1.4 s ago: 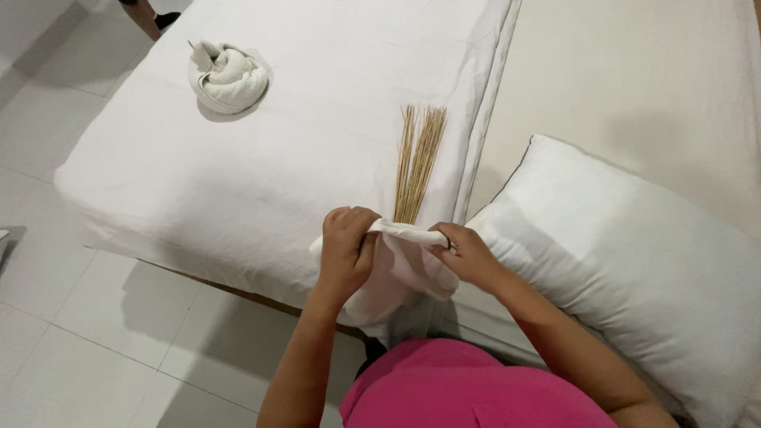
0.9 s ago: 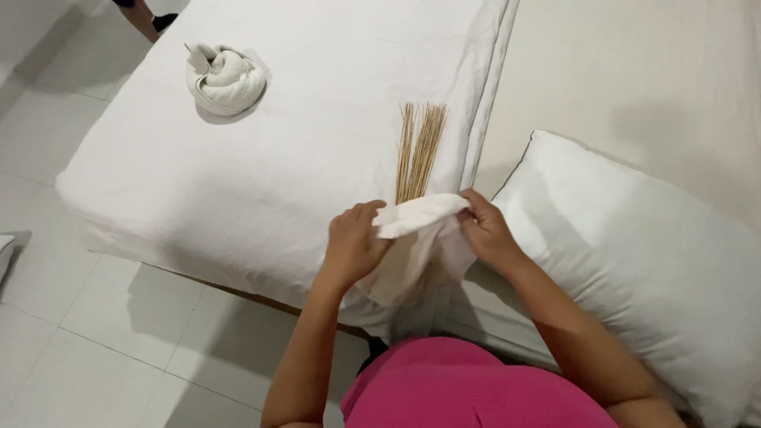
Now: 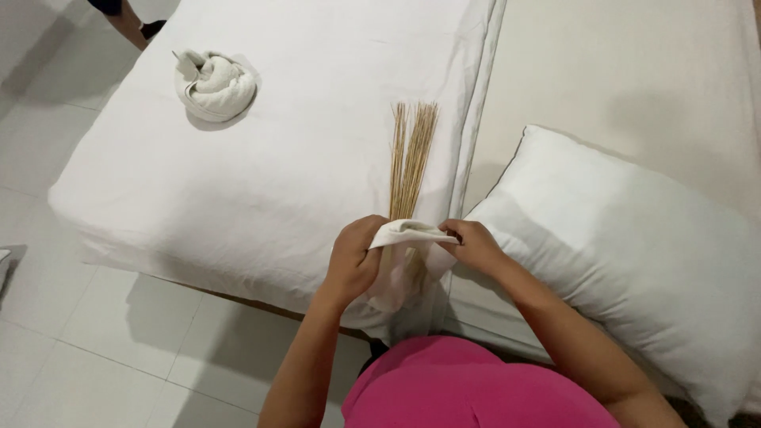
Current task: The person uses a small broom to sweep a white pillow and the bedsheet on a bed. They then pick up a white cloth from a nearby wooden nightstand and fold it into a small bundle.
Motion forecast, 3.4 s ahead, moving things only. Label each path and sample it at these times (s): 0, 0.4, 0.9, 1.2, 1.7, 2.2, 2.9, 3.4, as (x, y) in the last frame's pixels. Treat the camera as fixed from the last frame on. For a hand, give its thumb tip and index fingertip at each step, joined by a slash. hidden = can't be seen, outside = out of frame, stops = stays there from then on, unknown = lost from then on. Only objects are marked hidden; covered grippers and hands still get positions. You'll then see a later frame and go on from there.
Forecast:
white cloth pillowcase: (407, 254) (402, 244) (402, 240) (402, 241) (407, 229) (426, 243) (420, 207) (450, 179)
left hand: (380, 240)/(394, 226) (369, 235)/(384, 224) (364, 232)/(379, 226) (364, 231)/(378, 222) (347, 214)/(351, 201) (409, 229)/(419, 213) (355, 195)/(369, 176) (364, 138)/(378, 123)
right hand: (440, 242)/(440, 234) (448, 224)/(447, 219) (448, 213)/(439, 202) (448, 213)/(440, 198) (449, 204)/(443, 194) (429, 233)/(427, 214) (479, 161)/(476, 169) (522, 169)/(536, 124)

